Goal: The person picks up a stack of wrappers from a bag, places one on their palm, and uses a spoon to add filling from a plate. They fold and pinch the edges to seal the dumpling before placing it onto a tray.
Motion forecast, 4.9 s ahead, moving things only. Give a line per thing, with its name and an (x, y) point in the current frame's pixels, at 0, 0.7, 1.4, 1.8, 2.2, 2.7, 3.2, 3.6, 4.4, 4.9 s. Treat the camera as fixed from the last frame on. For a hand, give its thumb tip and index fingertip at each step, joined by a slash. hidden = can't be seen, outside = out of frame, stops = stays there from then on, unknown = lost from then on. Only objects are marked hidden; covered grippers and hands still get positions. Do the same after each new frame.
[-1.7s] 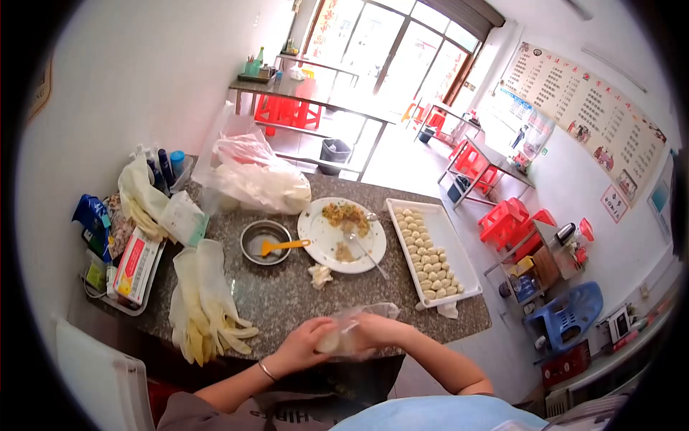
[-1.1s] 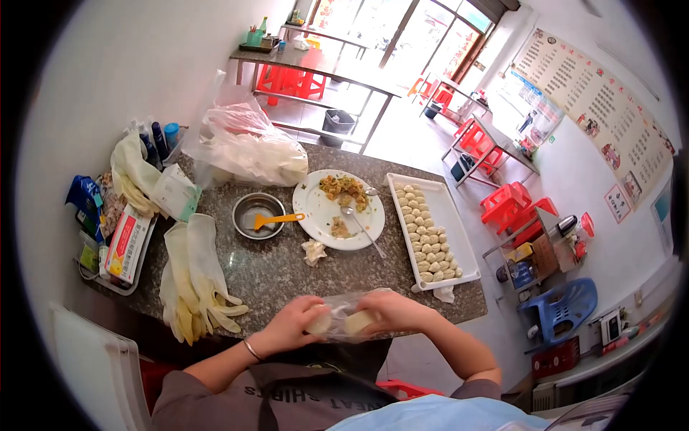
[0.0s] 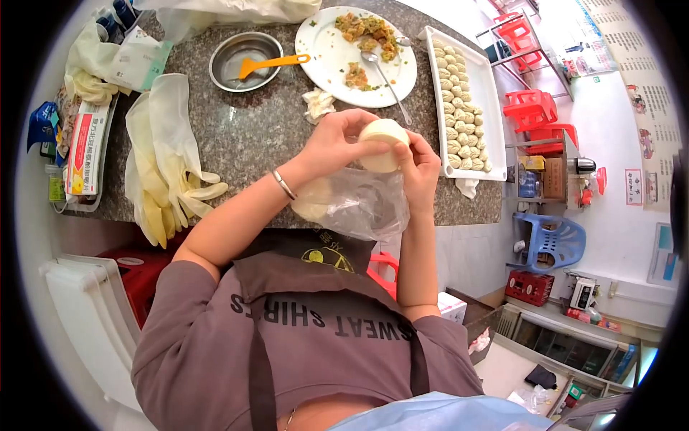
left hand: (384, 149)/(381, 125) (388, 154)/(387, 136) (388, 157)/(389, 139) (384, 150)/(384, 135) (383, 159)/(380, 141) (386, 154)/(386, 138) (384, 163)/(375, 149) (383, 167)/(382, 148) (382, 147)/(381, 137) (382, 158)/(380, 148)
right hand: (395, 144)/(395, 131) (395, 144)/(395, 133) (395, 143)/(398, 135) (390, 140)/(395, 132) (388, 142)/(393, 136) (393, 142)/(399, 133) (388, 142)/(391, 135) (393, 142)/(397, 136) (405, 133)/(404, 127) (396, 139)/(398, 132)

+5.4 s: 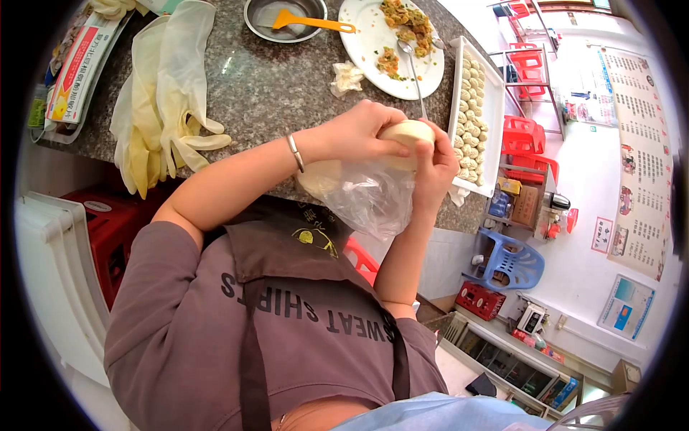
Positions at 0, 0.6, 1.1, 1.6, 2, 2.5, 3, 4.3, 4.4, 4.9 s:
stack of round dumpling wrappers: (407, 143) (412, 142) (404, 142) (407, 136) (404, 138) (407, 130) (371, 98) (276, 20) (279, 16) (285, 51)
orange pastry brush: (309, 22) (309, 22) (309, 22) (309, 22) (309, 22) (309, 22) (309, 22) (349, 56) (336, 69) (379, 28)
left hand: (411, 155)/(404, 136) (411, 146)/(412, 133) (406, 152)/(400, 136) (411, 149)/(406, 135) (404, 150)/(406, 133) (417, 130)/(418, 121) (384, 93)/(385, 83) (279, 16)/outside (277, 11)/outside (292, 50)/(291, 25)
right hand: (423, 134)/(421, 129) (437, 135)/(432, 129) (416, 136)/(416, 131) (423, 128)/(422, 123) (422, 127)/(423, 123) (431, 122)/(426, 121) (401, 83)/(393, 80) (406, 64)/(397, 57) (401, 70)/(391, 63) (466, 21)/(447, 13)

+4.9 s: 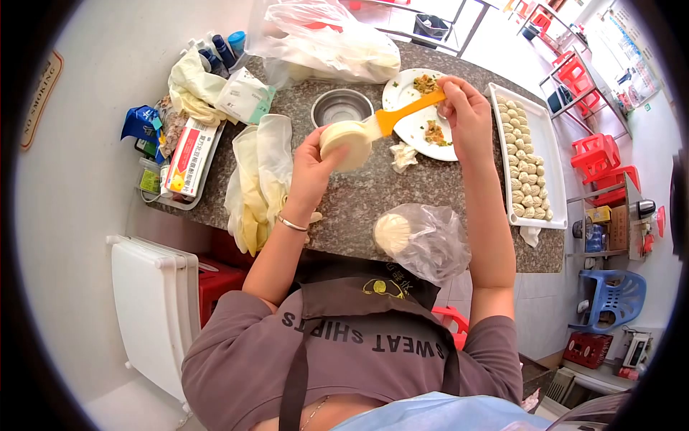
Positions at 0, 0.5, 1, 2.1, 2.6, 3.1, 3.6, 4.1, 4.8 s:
stack of round dumpling wrappers: (346, 145) (367, 169) (435, 239) stops
orange pastry brush: (404, 111) (360, 120) stops
metal spoon: (458, 136) (458, 136) (458, 136) (458, 136) (453, 136) (436, 163) (450, 152) (444, 162) (460, 135)
single dumpling wrapper: hidden hidden hidden (429, 179) (418, 169) (423, 162) stops
left hand: (346, 145)/(342, 128) (374, 164)/(367, 143) (434, 235)/(438, 216) (425, 166)/(433, 164) (407, 154)/(418, 155) (405, 145)/(422, 144) stops
right hand: (449, 82)/(436, 82) (409, 157)/(410, 133) (450, 241)/(457, 226) (465, 159)/(472, 137) (472, 155)/(468, 148) (458, 188)/(454, 180) (466, 178)/(462, 170) (465, 194)/(461, 185) (474, 160)/(470, 153)

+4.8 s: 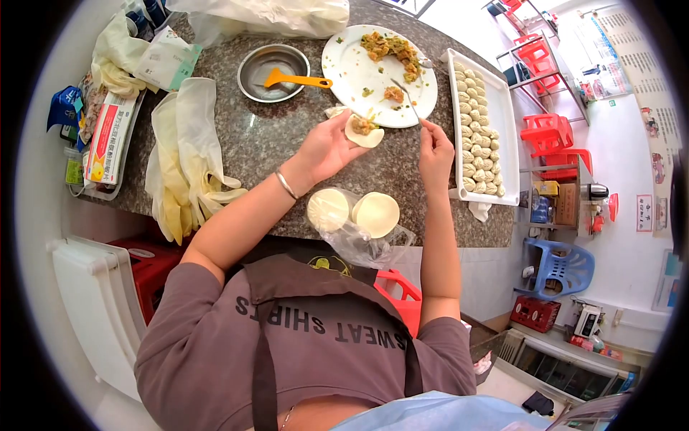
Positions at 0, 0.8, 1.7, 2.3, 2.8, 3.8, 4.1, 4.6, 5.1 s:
metal spoon: (410, 101) (397, 122) (390, 126) (398, 120) (380, 134) (403, 100) stops
single dumpling wrapper: (364, 130) (365, 133) (362, 129) (361, 128) (360, 131) (364, 113) (361, 101) (369, 114) (371, 119)
left hand: (346, 110)/(364, 109) (348, 111)/(367, 110) (343, 107)/(363, 107) (342, 106)/(362, 108) (343, 108)/(361, 108) (365, 120)/(368, 98) (357, 114)/(355, 90) (364, 123)/(369, 112) (367, 129)/(373, 119)
right hand: (424, 130)/(421, 122) (411, 149)/(407, 141) (412, 155)/(407, 145) (415, 150)/(412, 141) (406, 170)/(402, 159) (398, 126)/(401, 114) (377, 111)/(375, 102) (380, 116)/(377, 110) (382, 121)/(381, 119)

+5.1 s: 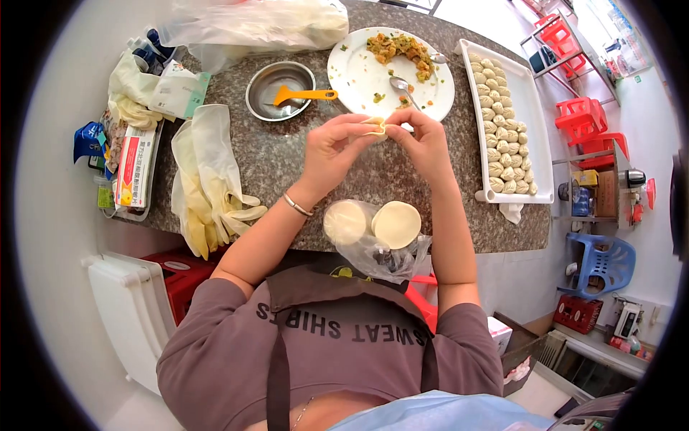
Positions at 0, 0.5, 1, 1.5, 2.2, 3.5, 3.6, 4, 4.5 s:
left hand: (371, 139)/(376, 127) (371, 136)/(370, 122) (366, 136)/(364, 120) (370, 138)/(372, 130) (369, 136)/(370, 129) (370, 141)/(373, 134) (366, 137)/(369, 129) (360, 129)/(365, 126) (362, 129)/(367, 126)

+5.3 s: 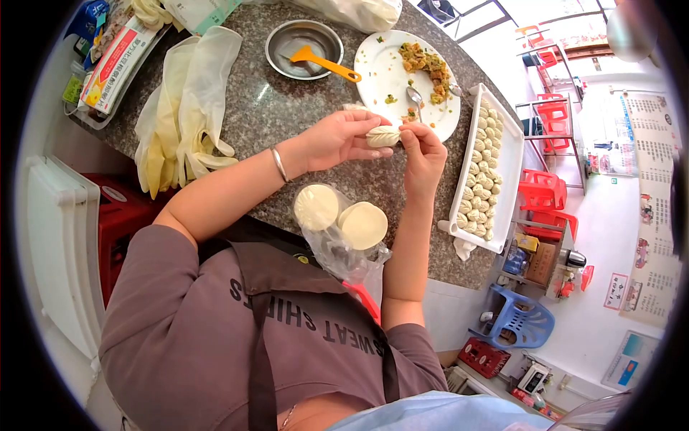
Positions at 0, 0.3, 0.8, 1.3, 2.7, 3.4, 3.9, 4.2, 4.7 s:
metal spoon: (419, 111) (419, 111) (419, 111) (419, 111) (460, 108) (421, 133) (430, 140) (416, 116) (405, 140)
single dumpling wrapper: (383, 137) (386, 139) (515, 165) (505, 173) hidden hidden hidden hidden hidden
single dumpling wrapper: hidden hidden (374, 229) (373, 228) (382, 159) (378, 139) stops
left hand: (375, 116)/(389, 125) (377, 118)/(389, 121) (371, 225)/(384, 215) (371, 218)/(375, 209) (382, 144)/(390, 147) (366, 118)/(383, 119) stops
right hand: (401, 132)/(401, 127) (384, 150)/(401, 115) (516, 159)/(516, 158) (514, 166)/(504, 169) (464, 133)/(465, 122) (427, 165)/(426, 152) (434, 175)/(437, 159) (423, 149)/(422, 133) (412, 183)/(411, 166)

